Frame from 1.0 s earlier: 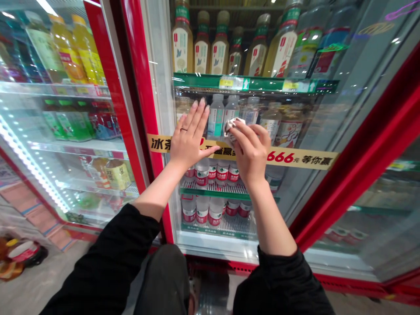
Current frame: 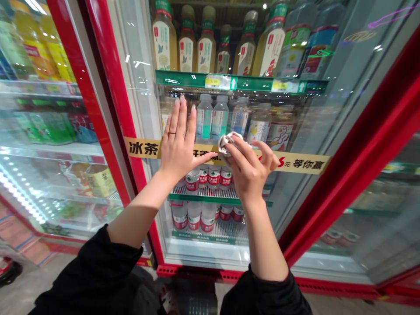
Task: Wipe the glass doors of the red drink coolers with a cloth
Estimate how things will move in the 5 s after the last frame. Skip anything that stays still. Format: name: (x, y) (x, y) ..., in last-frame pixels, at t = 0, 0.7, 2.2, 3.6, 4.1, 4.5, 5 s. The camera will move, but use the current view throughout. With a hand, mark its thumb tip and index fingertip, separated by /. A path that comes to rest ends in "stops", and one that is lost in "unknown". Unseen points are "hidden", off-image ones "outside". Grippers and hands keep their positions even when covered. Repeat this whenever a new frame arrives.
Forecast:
crumpled white cloth: (229, 145) (252, 138) (256, 139) (248, 146) (243, 148) (233, 141) (235, 144)
left hand: (216, 154)/(195, 103) (226, 158)/(219, 114) (225, 157)/(218, 113) stops
right hand: (231, 152)/(224, 141) (255, 147)/(245, 133) (257, 148)/(250, 135) (254, 152)/(244, 144) (250, 154)/(240, 140) (234, 158)/(226, 138) (239, 158)/(227, 140)

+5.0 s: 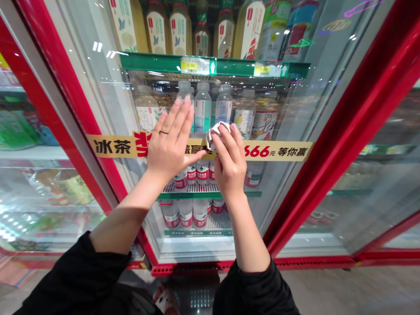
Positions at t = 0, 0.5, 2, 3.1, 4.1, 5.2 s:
crumpled white cloth: (217, 136) (222, 138) (239, 129) (250, 140) (265, 139) (285, 135)
left hand: (205, 151)/(193, 105) (211, 156)/(211, 118) (224, 151)/(234, 111) (228, 154)/(233, 112) (239, 157)/(252, 109) (255, 153)/(272, 110)
right hand: (222, 151)/(208, 131) (229, 151)/(212, 135) (242, 148)/(228, 128) (255, 152)/(244, 134) (268, 155)/(264, 131) (284, 153)/(292, 126)

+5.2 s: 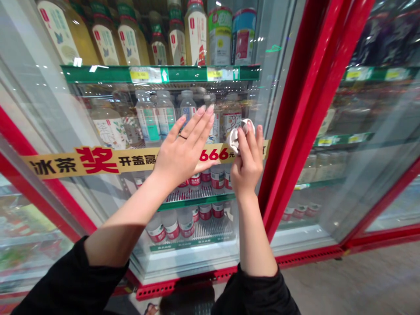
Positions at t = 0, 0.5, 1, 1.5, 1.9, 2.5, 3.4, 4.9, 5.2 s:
crumpled white cloth: (239, 136) (239, 137) (252, 134) (254, 139) (245, 142) (260, 135) (252, 139) (247, 153) (245, 156)
left hand: (215, 157)/(215, 113) (213, 156)/(215, 113) (216, 158)/(215, 113) (214, 156)/(217, 112) (221, 156)/(224, 110) (227, 151)/(236, 104) (226, 152)/(236, 105) (214, 165)/(218, 135) (212, 166)/(217, 138)
right hand: (244, 154)/(239, 128) (245, 155)/(241, 130) (249, 154)/(258, 125) (254, 151)/(254, 135) (248, 158)/(252, 139) (258, 153)/(265, 130) (251, 153)/(248, 136) (248, 167)/(248, 148) (246, 173)/(248, 154)

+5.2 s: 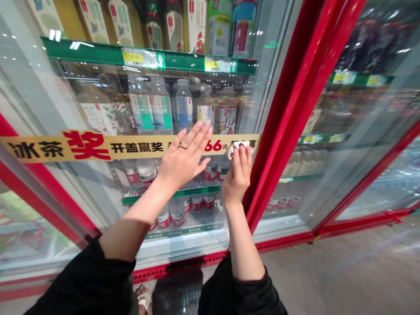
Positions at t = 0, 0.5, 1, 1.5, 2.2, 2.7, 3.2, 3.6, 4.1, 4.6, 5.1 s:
crumpled white cloth: (237, 149) (226, 148) (216, 147) (207, 148) (202, 150) (187, 150) (165, 149) (158, 154) (156, 155) (152, 155) (143, 155)
left hand: (206, 157)/(212, 129) (179, 171)/(182, 150) (177, 172)/(172, 150) (172, 173)/(162, 152) (161, 177)/(151, 157) (157, 177)/(145, 158) (149, 179)/(135, 158) (144, 179)/(128, 160) (130, 182)/(113, 163) (129, 183)/(114, 164) (128, 185)/(111, 167)
right hand: (237, 165)/(240, 146) (227, 165)/(226, 146) (218, 164)/(213, 144) (209, 165)/(201, 144) (204, 167)/(197, 147) (191, 167)/(180, 150) (175, 165)/(156, 150) (167, 171)/(144, 159) (167, 173)/(142, 159) (158, 173)/(135, 159) (153, 174)/(125, 160)

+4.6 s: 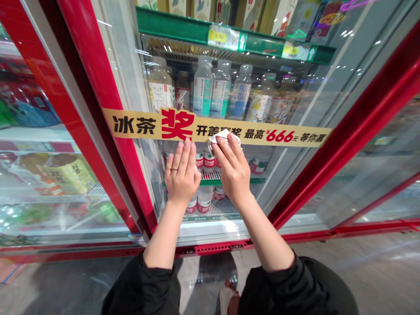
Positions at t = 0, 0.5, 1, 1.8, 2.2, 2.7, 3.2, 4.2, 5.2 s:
crumpled white cloth: (222, 140) (219, 139) (211, 139) (213, 144) (206, 132) (199, 134) (195, 134) (177, 128) (162, 119)
left hand: (192, 166)/(193, 145) (190, 167)/(193, 147) (189, 168)/(192, 148) (176, 170)/(169, 149) (173, 171)/(165, 149) (173, 171)/(164, 150) (168, 173)/(162, 154) (157, 175)/(151, 155) (155, 177)/(152, 155)
right hand: (222, 159)/(210, 142) (220, 158)/(209, 141) (212, 159)/(200, 141) (212, 161)/(201, 144) (206, 153)/(192, 135) (201, 154)/(186, 135) (197, 156)/(181, 138) (180, 151)/(160, 132) (168, 142)/(147, 124)

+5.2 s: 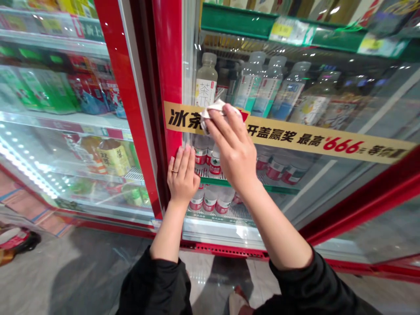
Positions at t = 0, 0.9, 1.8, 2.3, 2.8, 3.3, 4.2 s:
crumpled white cloth: (215, 115) (195, 127) (180, 130) (171, 133) (170, 145) (178, 152) (211, 153)
left hand: (191, 171)/(193, 149) (188, 169)/(185, 152) (189, 169)/(179, 153) (178, 170)/(167, 154) (175, 169)/(165, 156) (174, 168)/(166, 153) (199, 167)/(196, 149)
right hand: (217, 138)/(199, 119) (197, 149)/(183, 134) (185, 152)/(167, 139) (175, 153)/(161, 140) (173, 165)/(157, 154) (185, 171)/(169, 158) (213, 171)/(201, 156)

